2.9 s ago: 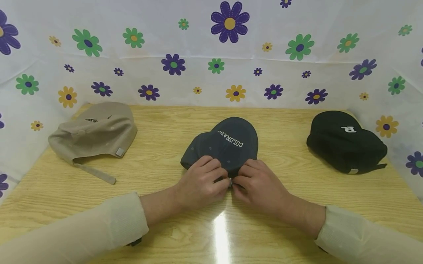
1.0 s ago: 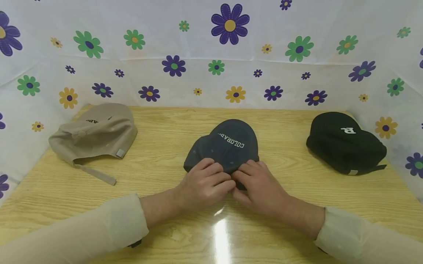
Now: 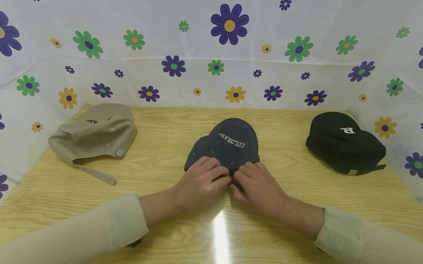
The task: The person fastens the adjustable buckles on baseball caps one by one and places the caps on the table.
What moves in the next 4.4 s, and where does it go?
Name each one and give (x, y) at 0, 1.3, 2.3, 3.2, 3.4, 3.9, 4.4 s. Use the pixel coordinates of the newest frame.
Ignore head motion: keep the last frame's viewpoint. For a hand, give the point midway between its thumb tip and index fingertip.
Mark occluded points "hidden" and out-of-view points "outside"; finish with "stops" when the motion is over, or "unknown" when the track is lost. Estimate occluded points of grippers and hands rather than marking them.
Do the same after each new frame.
navy Colorado baseball cap: (226, 148) (235, 146) (272, 137) (281, 134) stops
left hand: (223, 177) (199, 167) (126, 147) (96, 134) (92, 136) (90, 136) (97, 141)
right hand: (227, 181) (242, 177) (283, 164) (290, 157) (289, 158) (280, 165) (275, 168)

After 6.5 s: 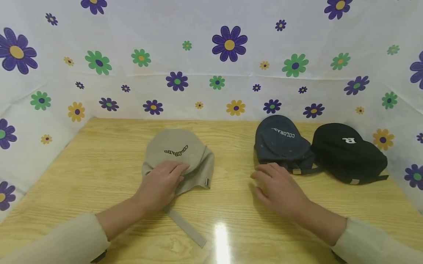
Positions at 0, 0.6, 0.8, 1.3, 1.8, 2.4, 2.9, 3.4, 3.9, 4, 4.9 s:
beige Colorado baseball cap: (177, 162) (212, 165) (217, 164) stops
left hand: (180, 169) (213, 172) (215, 171) (214, 173) (216, 174) (217, 176) (217, 177) (220, 198) (220, 229) (219, 232) (218, 207)
right hand: (245, 179) (233, 188) (233, 189) (231, 192) (229, 191) (231, 192) (235, 186) (232, 185) stops

